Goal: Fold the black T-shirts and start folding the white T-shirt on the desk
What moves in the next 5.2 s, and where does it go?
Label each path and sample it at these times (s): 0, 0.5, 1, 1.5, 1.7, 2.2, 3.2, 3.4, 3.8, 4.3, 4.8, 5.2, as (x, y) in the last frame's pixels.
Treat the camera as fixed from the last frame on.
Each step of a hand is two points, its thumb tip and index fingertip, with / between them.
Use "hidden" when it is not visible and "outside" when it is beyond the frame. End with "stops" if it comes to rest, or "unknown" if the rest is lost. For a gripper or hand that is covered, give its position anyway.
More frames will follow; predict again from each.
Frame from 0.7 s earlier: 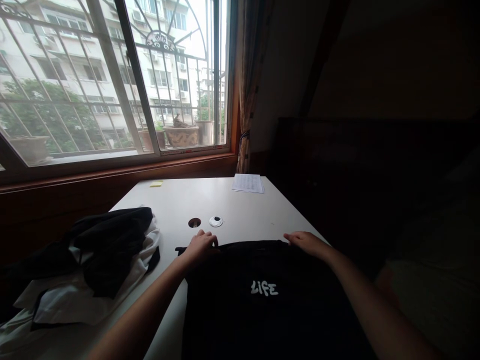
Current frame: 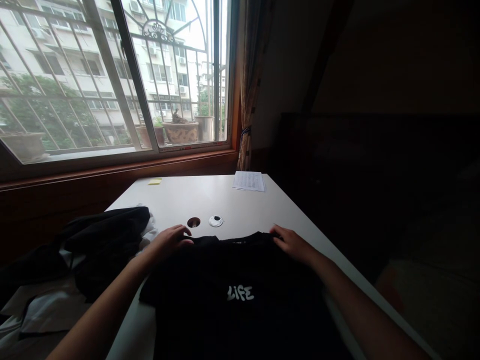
black T-shirt with white LIFE print: (243, 318) (233, 304) (231, 304) (231, 302) (231, 303) (232, 305) (233, 306) (233, 305) (231, 302) (231, 304) (232, 303) (234, 306)
left hand: (191, 241)/(191, 239) (184, 226)/(186, 224) (210, 246)/(211, 231) unknown
right hand: (274, 239)/(270, 240) (256, 216)/(251, 212) (234, 238)/(232, 227) (242, 232)/(240, 221) (267, 225)/(267, 222) (301, 258)/(302, 247) (304, 250)/(297, 247) (306, 251)/(299, 238) (318, 260)/(324, 271) (305, 243)/(306, 244) (301, 235)/(295, 228) (263, 247)/(262, 233)

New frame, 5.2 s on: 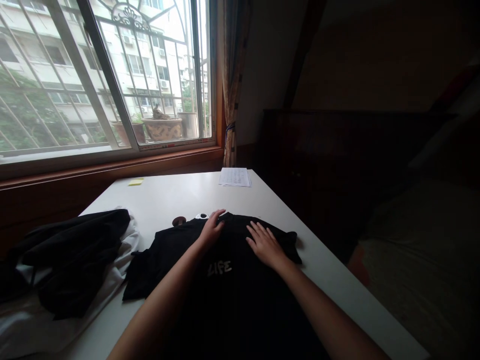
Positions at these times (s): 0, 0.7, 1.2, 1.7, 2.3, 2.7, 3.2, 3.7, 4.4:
black T-shirt with white LIFE print: (221, 300) (225, 301) (227, 300) (225, 293) (215, 280) (213, 272) (210, 265) (209, 263) (210, 269)
left hand: (222, 222)/(226, 210) (146, 249)/(146, 250) (169, 245)/(176, 240) (190, 236)/(188, 223) (173, 221)/(170, 212) (174, 213)/(171, 206) unknown
right hand: (248, 240)/(247, 227) (259, 238)/(257, 225) (254, 233)/(254, 224) (233, 229)/(235, 217) (223, 218)/(226, 208) unknown

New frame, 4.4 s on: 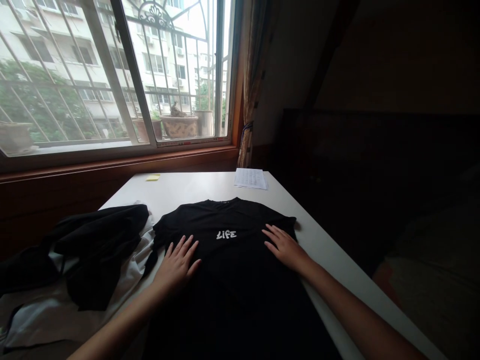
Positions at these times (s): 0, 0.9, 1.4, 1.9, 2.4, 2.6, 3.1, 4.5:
black T-shirt with white LIFE print: (227, 274) (221, 253) (221, 254) (221, 262) (220, 277) (220, 282) (220, 291) (222, 292)
left hand: (199, 259)/(199, 242) (197, 228)/(196, 215) (188, 226)/(191, 218) (166, 328)/(181, 305) outside outside outside outside
right hand: (266, 241)/(262, 230) (255, 220)/(254, 210) (260, 219)/(257, 210) (273, 262)/(265, 246) (294, 323)/(284, 298) outside/(273, 342) outside outside

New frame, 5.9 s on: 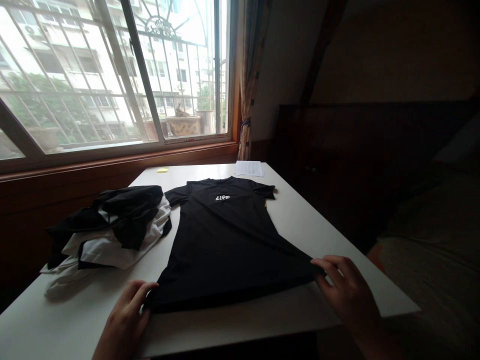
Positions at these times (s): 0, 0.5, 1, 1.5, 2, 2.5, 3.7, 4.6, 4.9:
left hand: (146, 302)/(157, 287) (140, 311)/(146, 310) (202, 295)/(205, 308) (307, 326)/(297, 305) (305, 317)/(302, 315) (297, 315)/(297, 318) (317, 322)/(317, 316) (273, 310)/(280, 296) (206, 283)/(209, 268)
right hand: (318, 269)/(310, 262) (315, 303)/(312, 310) (287, 227)/(288, 233) (265, 226)/(273, 226) (276, 223)/(278, 225) (280, 225)/(279, 226) (294, 248)/(293, 251) (298, 257)/(298, 260) (322, 319)/(312, 303)

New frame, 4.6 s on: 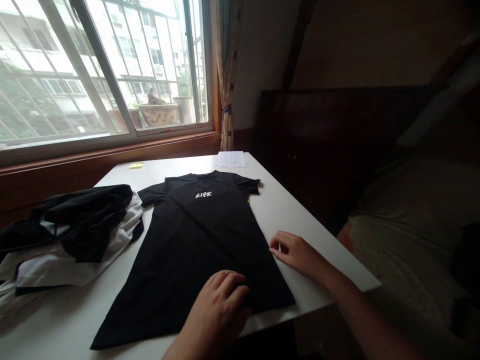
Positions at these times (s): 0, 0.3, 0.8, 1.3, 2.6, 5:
black T-shirt with white LIFE print: (201, 240) (201, 241) (202, 242) (203, 242) (203, 243) (212, 231)
left hand: (246, 310)/(253, 295) (177, 290)/(181, 272) (122, 312)/(127, 292) (137, 301)/(145, 288) (298, 310)/(294, 309) unknown
right hand: (274, 249)/(274, 253) (294, 310)/(285, 296) (309, 302)/(303, 306) (292, 274)/(297, 285) (273, 242)/(274, 240) (259, 187)/(254, 187)

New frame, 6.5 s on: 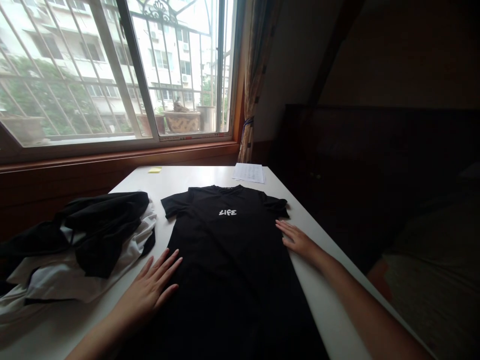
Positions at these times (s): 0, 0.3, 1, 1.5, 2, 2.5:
left hand: (174, 286)/(182, 260) (171, 314)/(183, 282) (150, 294)/(161, 273) (152, 299)/(161, 274) (161, 306)/(167, 284) (169, 326)/(164, 333)
right hand: (282, 240)/(275, 226) (286, 237)/(275, 223) (213, 287)/(215, 288) (221, 286)/(221, 285) (215, 301)/(215, 298) outside

